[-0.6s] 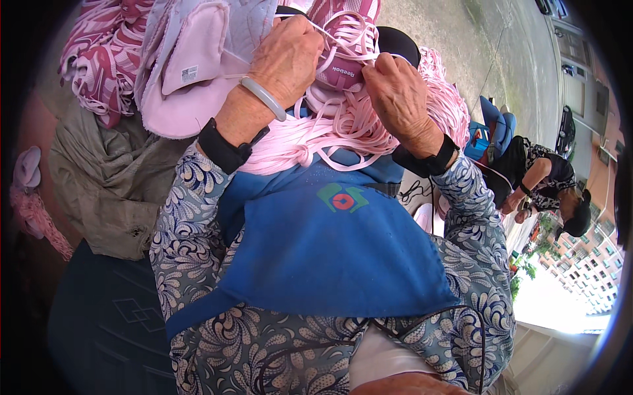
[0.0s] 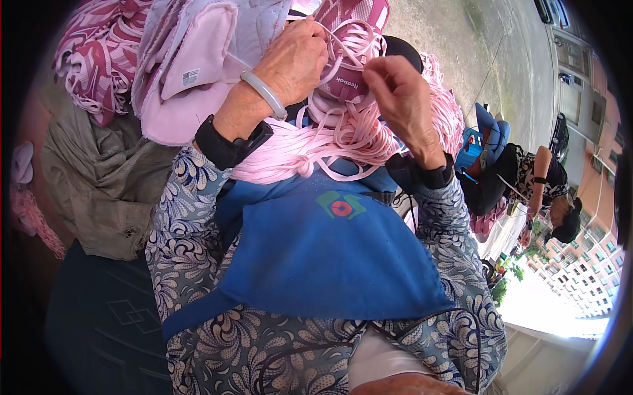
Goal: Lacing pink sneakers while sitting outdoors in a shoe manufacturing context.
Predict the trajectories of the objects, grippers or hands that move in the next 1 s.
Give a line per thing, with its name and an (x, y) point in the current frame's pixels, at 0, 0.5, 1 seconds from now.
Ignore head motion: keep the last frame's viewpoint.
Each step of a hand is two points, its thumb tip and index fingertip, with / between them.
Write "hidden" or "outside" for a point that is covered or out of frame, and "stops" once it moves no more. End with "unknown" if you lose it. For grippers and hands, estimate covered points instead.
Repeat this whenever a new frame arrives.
pink Reebok sneaker upper: (350, 45) (345, 36) (336, 34)
light pink shoelace: (350, 49) (339, 44) (331, 37)
left hand: (321, 57)/(321, 56) (315, 54)/(313, 50) (310, 48)/(311, 43)
right hand: (373, 68)/(376, 62) (328, 76)/(335, 69) (326, 71)/(331, 66)

